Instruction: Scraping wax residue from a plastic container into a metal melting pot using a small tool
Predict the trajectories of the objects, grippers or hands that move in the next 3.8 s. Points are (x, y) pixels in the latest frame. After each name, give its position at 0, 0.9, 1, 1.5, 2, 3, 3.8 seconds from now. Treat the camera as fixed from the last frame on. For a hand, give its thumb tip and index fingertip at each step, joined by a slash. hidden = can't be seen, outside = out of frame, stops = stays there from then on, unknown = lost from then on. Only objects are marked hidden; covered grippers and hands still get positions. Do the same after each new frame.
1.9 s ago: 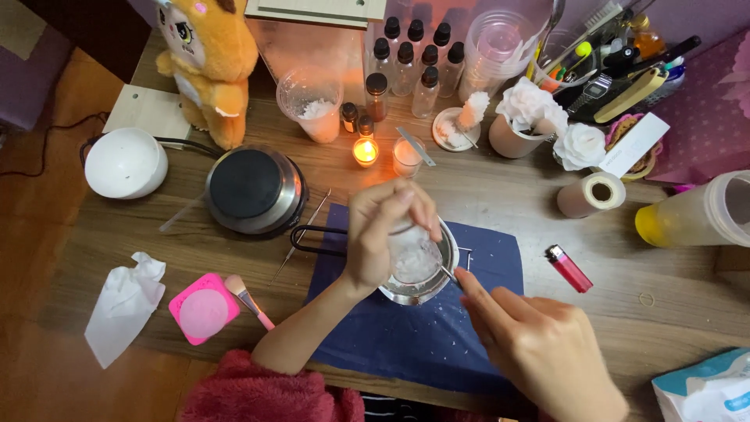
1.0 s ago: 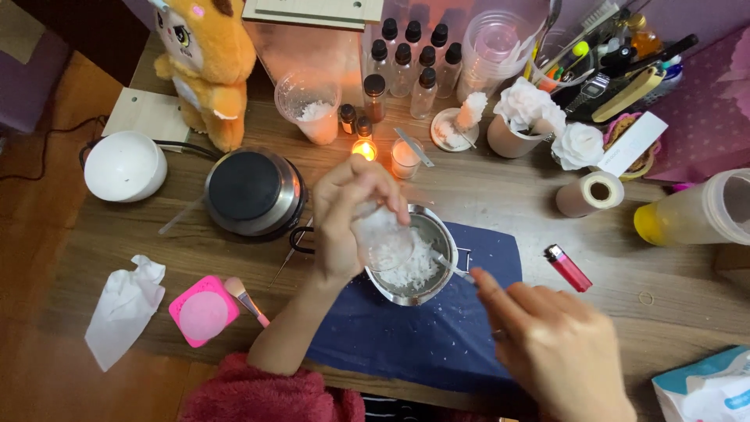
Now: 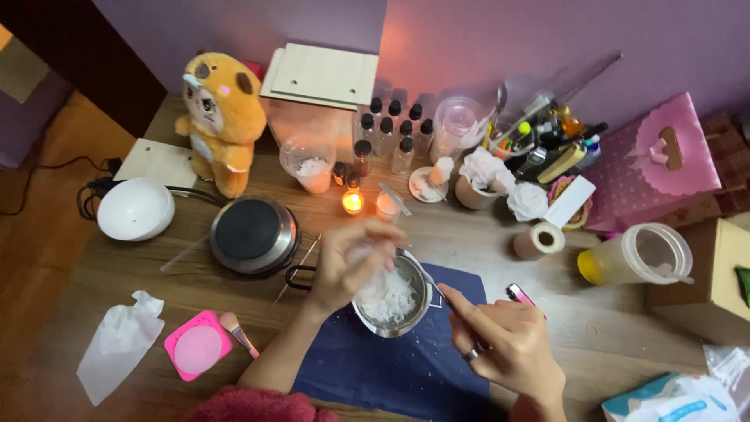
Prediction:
small clear wax container: (367, 265) (375, 271) (361, 263) (358, 275) (355, 254) (366, 273) (369, 277)
small metal scraping tool: (431, 282) (446, 286) (435, 291) (395, 284) (388, 304) (380, 302) (377, 303)
left hand: (386, 251)/(402, 239) (416, 266)/(404, 276) (384, 234)/(392, 242) (361, 229)/(364, 256) (336, 210)/(340, 224) (344, 228)/(358, 254) (330, 232)/(351, 258)
right hand: (461, 312)/(444, 289) (466, 303)/(454, 286) (455, 310)/(443, 290) (406, 303)/(415, 300) (404, 326)/(393, 296) (390, 324)/(383, 300) (393, 325)/(378, 298)

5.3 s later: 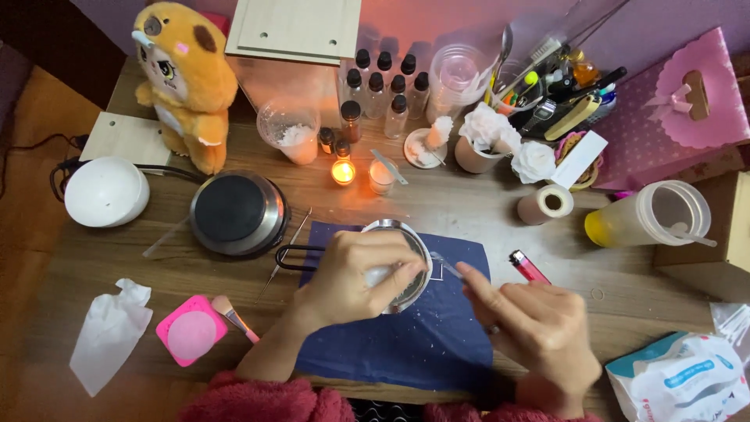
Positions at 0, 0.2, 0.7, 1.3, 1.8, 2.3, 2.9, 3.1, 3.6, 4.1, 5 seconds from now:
small clear wax container: (381, 273) (381, 284) (358, 237) (379, 244) (368, 272) (355, 280) (368, 284) (364, 281) (356, 264) (365, 279) (371, 281)
small metal scraping tool: (451, 270) (465, 259) (462, 256) (426, 263) (405, 272) (384, 289) (390, 288) (392, 287) (385, 278) (389, 289) (386, 291)
left hand: (419, 263)/(421, 273) (395, 280)/(376, 294) (347, 182)/(364, 212) (363, 207)/(373, 207) (331, 234)/(361, 244) (318, 245)/(338, 266) (338, 235)/(356, 263) (330, 226)/(351, 263) (309, 225)/(338, 253) (330, 233)/(350, 263) (334, 234)/(359, 261)
right hand: (472, 290)/(460, 269) (489, 283)/(476, 264) (490, 282)/(475, 262) (452, 278)/(438, 259) (421, 290)/(412, 269) (414, 302)/(397, 284) (413, 298)/(393, 280) (409, 293)/(389, 277) (405, 288)/(393, 272) (409, 301)/(398, 285) (390, 296)/(377, 285)

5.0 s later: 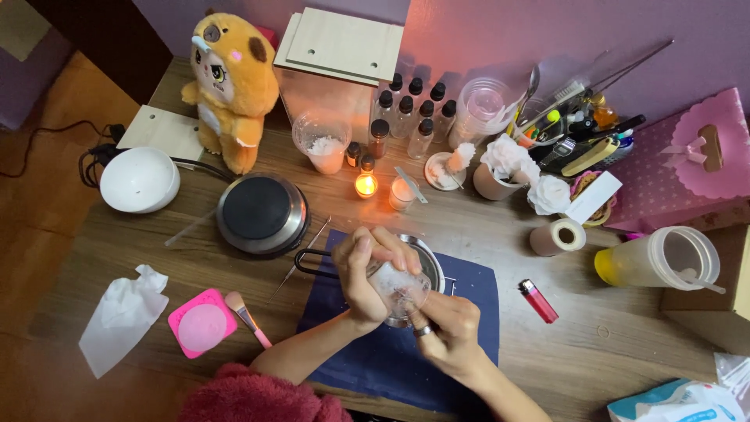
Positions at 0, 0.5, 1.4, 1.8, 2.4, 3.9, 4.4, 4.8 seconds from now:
small clear wax container: (398, 287) (390, 285) (374, 268) (399, 262) (396, 287) (385, 281) (387, 287) (395, 289)
small metal scraping tool: (407, 301) (393, 297) (438, 281) (452, 262) (486, 263) (397, 311) (388, 311) (397, 309)
left hand: (368, 239)/(388, 268) (359, 233)/(378, 267) (369, 229)/(381, 240) (447, 255)/(447, 252) (431, 297)/(433, 278) (362, 232)/(377, 264) (354, 241)/(371, 270) (367, 244)/(381, 274)
right hand: (411, 306)/(398, 294) (395, 308)/(385, 300) (444, 290)/(438, 271) (485, 270)/(458, 253) (496, 269)/(491, 253) (408, 330)/(398, 305) (398, 325)/(392, 316) (403, 318)/(393, 322)

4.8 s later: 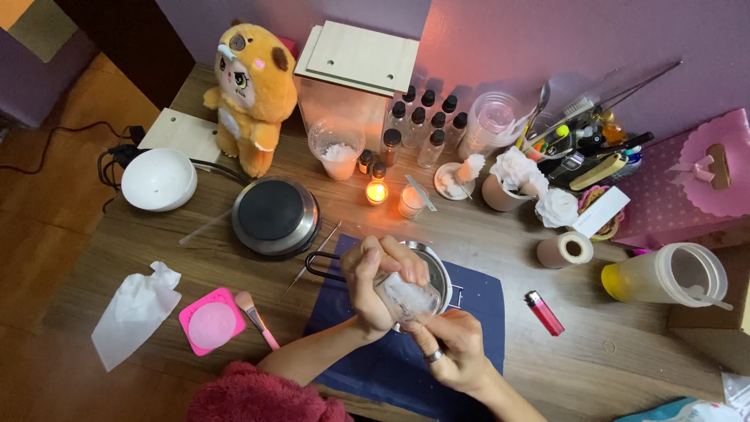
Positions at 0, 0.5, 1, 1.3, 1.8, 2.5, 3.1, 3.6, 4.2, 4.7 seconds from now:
small clear wax container: (405, 295) (398, 290) (358, 263) (416, 282) (407, 282) (390, 275) (406, 291) (409, 297) (411, 311) (409, 302)
small metal scraping tool: (405, 315) (400, 313) (435, 303) (459, 293) (457, 299) (457, 308) (418, 320) (414, 327) (413, 330) (413, 319)
left hand: (379, 250)/(391, 280) (364, 236)/(382, 271) (335, 228)/(349, 239) (462, 279)/(465, 275) (450, 274)/(462, 282) (408, 243)/(423, 252) (395, 242)/(405, 270) (383, 246)/(396, 282) (378, 257)/(394, 295) (379, 250)/(394, 287)
right hand: (412, 325)/(400, 329) (410, 318)/(396, 337) (441, 312)/(438, 305) (464, 304)/(462, 296) (459, 309)/(453, 302) (468, 322)/(454, 315) (428, 338)/(421, 318) (422, 341)/(416, 321) (420, 340)/(408, 345) (419, 328)/(411, 348)

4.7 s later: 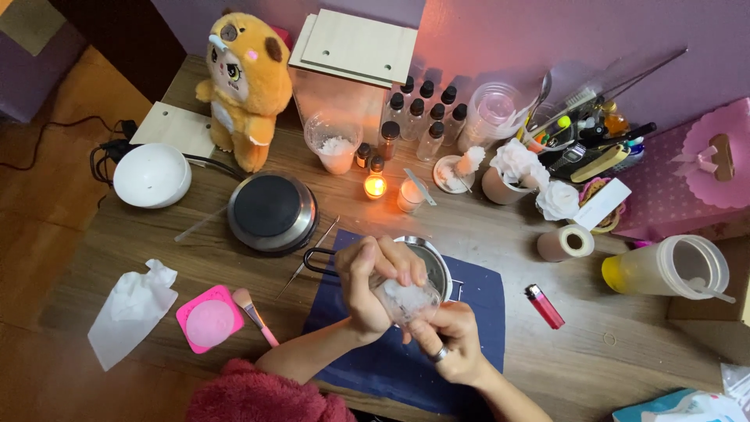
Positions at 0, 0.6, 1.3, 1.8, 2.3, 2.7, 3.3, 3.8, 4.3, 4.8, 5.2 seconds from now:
small clear wax container: (404, 298) (361, 271) (403, 276) (400, 273) (386, 276) (397, 290) (410, 293) (413, 291) (406, 284) (399, 284) (390, 280)
small metal scraping tool: (409, 314) (403, 302) (452, 298) (477, 294) (401, 315) (410, 320) (413, 310) (412, 305) (404, 294) (401, 301) (448, 294)
left hand: (373, 246)/(389, 283) (318, 225)/(333, 248) (451, 273)/(449, 277) (444, 278)/(446, 267) (357, 209)/(379, 242) (373, 236)/(391, 272) (386, 232)/(410, 273) (389, 230)/(411, 272) (368, 212)/(388, 259) (362, 212)/(374, 256) (394, 248)/(406, 248)
right hand: (414, 324)/(407, 343) (410, 315)/(402, 335) (456, 308)/(447, 304) (486, 314)/(467, 311) (415, 330)/(407, 314) (421, 334)/(414, 314) (420, 328)/(417, 308) (418, 316)/(432, 338) (408, 302)/(421, 328) (404, 308)/(394, 301) (450, 301)/(445, 283)

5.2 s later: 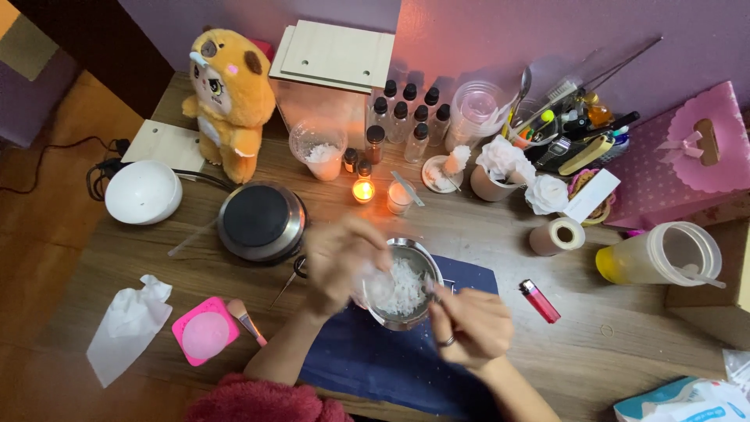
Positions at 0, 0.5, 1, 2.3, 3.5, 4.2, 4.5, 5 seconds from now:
small clear wax container: (371, 284) (386, 279) (370, 263) (384, 298) (389, 300) (334, 267) (385, 280) (387, 285)
small metal scraping tool: (432, 294) (438, 290) (452, 298) (397, 319) (392, 310) (409, 309) (436, 283) (454, 282)
left hand: (374, 252)/(386, 251) (432, 268)/(441, 271) (416, 261)/(423, 244) (361, 237)/(390, 281) (369, 230)/(377, 280) (287, 214)/(314, 249) (421, 269)/(433, 268) (431, 286)/(446, 279)
right hand: (435, 301)/(429, 284) (442, 298)/(436, 277) (463, 313)/(450, 293) (406, 337)/(394, 317) (394, 316)/(393, 328) (416, 320)/(403, 300) (442, 295)/(435, 278) (459, 295)/(450, 283)

